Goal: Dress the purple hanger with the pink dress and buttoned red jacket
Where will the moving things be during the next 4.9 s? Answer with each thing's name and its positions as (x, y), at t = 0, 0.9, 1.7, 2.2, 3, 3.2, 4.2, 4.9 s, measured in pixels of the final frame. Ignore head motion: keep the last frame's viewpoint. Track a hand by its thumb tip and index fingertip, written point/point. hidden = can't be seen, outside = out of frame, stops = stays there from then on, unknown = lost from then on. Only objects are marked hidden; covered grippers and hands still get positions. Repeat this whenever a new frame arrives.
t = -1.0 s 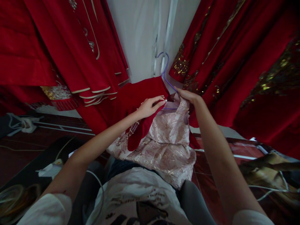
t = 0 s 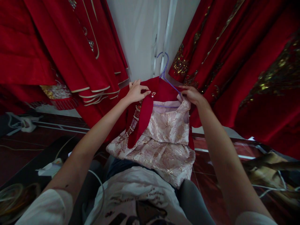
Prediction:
red buttoned jacket: (148, 103) (156, 98) (157, 104) (158, 106) (158, 108) stops
left hand: (150, 92)/(148, 92) (152, 94)/(151, 94) (157, 118)/(159, 118) (156, 115)/(155, 110) (161, 108)/(160, 108) (161, 108)/(160, 109) (155, 114)/(158, 116) (155, 117)/(158, 117)
right hand: (178, 92)/(178, 90) (192, 110)/(189, 106) (160, 113)/(163, 107) (163, 112)/(165, 108) (164, 105)/(162, 100) (163, 106)/(162, 99) (170, 119)/(170, 112) (174, 122)/(173, 116)

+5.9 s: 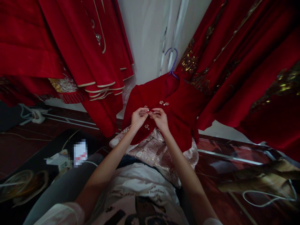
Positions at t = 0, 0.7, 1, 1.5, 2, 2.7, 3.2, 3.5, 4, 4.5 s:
left hand: (148, 113)/(148, 110) (148, 113)/(149, 110) (148, 113)/(149, 111) (146, 129)/(148, 123) (147, 128)/(148, 127) (148, 128)/(147, 126) (147, 127)/(147, 126) (142, 126)/(140, 122) (148, 130)/(149, 127) (149, 129)/(149, 128)
right hand: (150, 112)/(153, 110) (151, 112)/(153, 110) (152, 111)/(153, 109) (161, 124)/(161, 124) (158, 130)/(161, 128) (150, 125)/(150, 124) (150, 124)/(149, 124) (156, 122)/(155, 120) (156, 129)/(155, 127) (152, 129)/(153, 128)

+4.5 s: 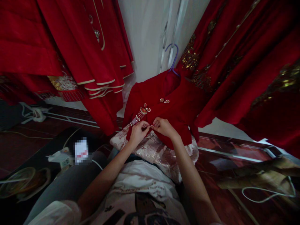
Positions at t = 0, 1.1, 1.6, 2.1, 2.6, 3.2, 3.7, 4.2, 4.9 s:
pink brocade dress: (154, 151) (154, 151) (154, 151) (154, 151) (154, 151) (154, 151) (154, 151) (163, 137) (161, 138)
red buttoned jacket: (162, 107) (165, 110) (168, 111) (168, 111) (167, 110) (166, 93) (168, 87) (129, 119) (129, 119)
left hand: (149, 127)/(149, 126) (157, 104)/(158, 103) (168, 104)/(168, 102) (168, 102)/(168, 101) (168, 100)/(168, 100) (149, 90)/(150, 76) (134, 83)/(136, 81) (137, 79)/(139, 86) (138, 106)/(138, 109)
right hand: (152, 127)/(154, 126) (159, 133)/(160, 130) (167, 132)/(165, 130) (168, 127)/(166, 125) (169, 121)/(168, 120) (167, 96)/(181, 88) (205, 84)/(204, 91) (217, 87)/(211, 92) (199, 114)/(199, 115)

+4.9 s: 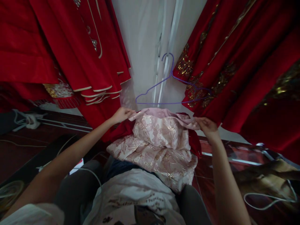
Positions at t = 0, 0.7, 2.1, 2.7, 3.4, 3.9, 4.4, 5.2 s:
purple hanger: (170, 77) (166, 78) (164, 77) (165, 76) (166, 76) (167, 75) (169, 75) (171, 72)
pink brocade dress: (158, 145) (165, 151) (163, 155) (163, 151) (161, 153) (162, 151) (162, 148) (158, 143)
left hand: (135, 112)/(135, 115) (165, 117)/(162, 117) (158, 118)/(157, 119) (166, 121)/(163, 121) (167, 121)/(165, 121) (170, 120)/(168, 121) (141, 102)/(144, 105) (126, 93)/(126, 98)
right hand: (196, 119)/(196, 119) (220, 112)/(218, 112) unknown

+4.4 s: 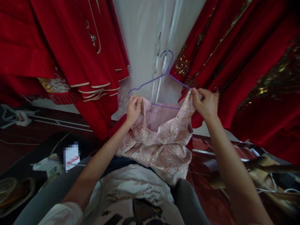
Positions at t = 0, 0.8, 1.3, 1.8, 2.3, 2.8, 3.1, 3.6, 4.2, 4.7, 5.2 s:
pink brocade dress: (159, 144) (156, 139) (156, 138) (157, 138) (157, 138) (157, 139) (159, 141) stops
red buttoned jacket: (118, 127) (118, 127) (118, 127) (119, 123) (120, 120) (123, 103) (142, 100) (144, 98) (149, 99) (151, 97) (152, 98)
left hand: (140, 99)/(142, 103) (125, 91)/(125, 96) (131, 89)/(132, 92) unknown
right hand: (193, 90)/(195, 99) (196, 87)/(201, 98) (193, 89)/(195, 101) (192, 90)/(193, 102) (190, 90)/(193, 102) (189, 90)/(193, 98) (189, 92)/(193, 98) (177, 87)/(177, 88) (178, 91)/(179, 85) (215, 94)/(209, 89) (205, 102)/(202, 98)

